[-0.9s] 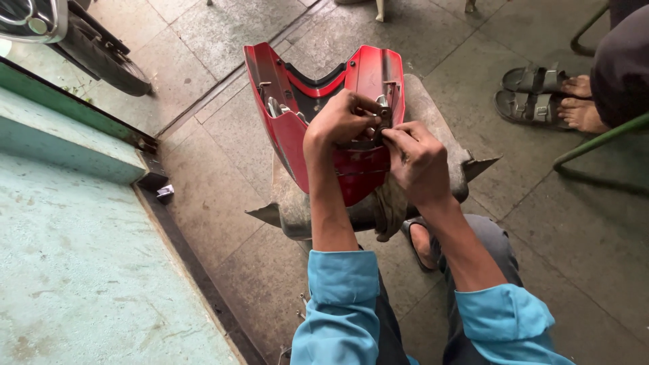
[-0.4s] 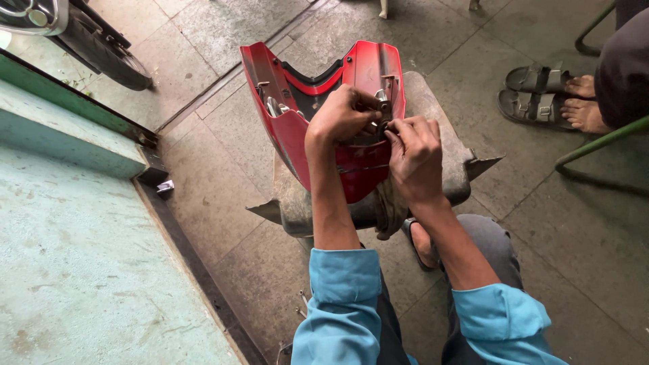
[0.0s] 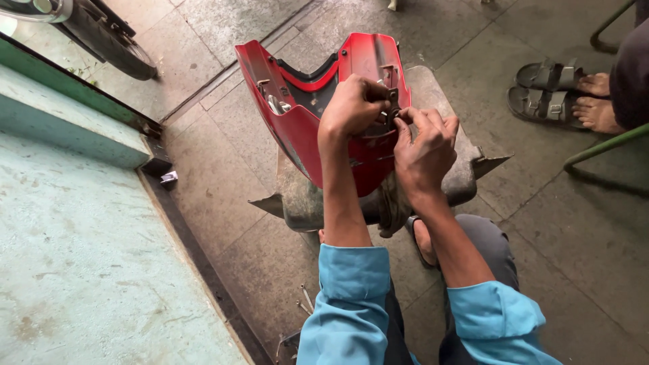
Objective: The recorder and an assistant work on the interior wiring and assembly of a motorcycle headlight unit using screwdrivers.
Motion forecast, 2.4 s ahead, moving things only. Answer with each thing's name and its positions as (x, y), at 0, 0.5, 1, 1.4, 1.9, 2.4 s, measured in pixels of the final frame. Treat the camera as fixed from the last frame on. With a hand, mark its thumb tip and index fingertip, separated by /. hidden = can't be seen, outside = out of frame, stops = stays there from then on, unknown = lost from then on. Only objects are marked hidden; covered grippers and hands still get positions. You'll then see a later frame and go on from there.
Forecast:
red motorcycle headlight housing: (329, 112) (327, 114) (370, 128) (363, 119) (356, 108) (369, 100)
small flat yellowish piece: hidden hidden (532, 345) (532, 345) (505, 287) (598, 266)
left hand: (386, 105)/(389, 93) (392, 104)/(384, 99) (430, 113)/(421, 122) (435, 161)/(425, 164) (403, 88)/(392, 89) (378, 67)/(363, 64)
right hand: (397, 120)/(403, 114) (476, 123)/(486, 112) outside (518, 342)/(524, 335) (502, 293)/(510, 291) (596, 277)/(590, 266)

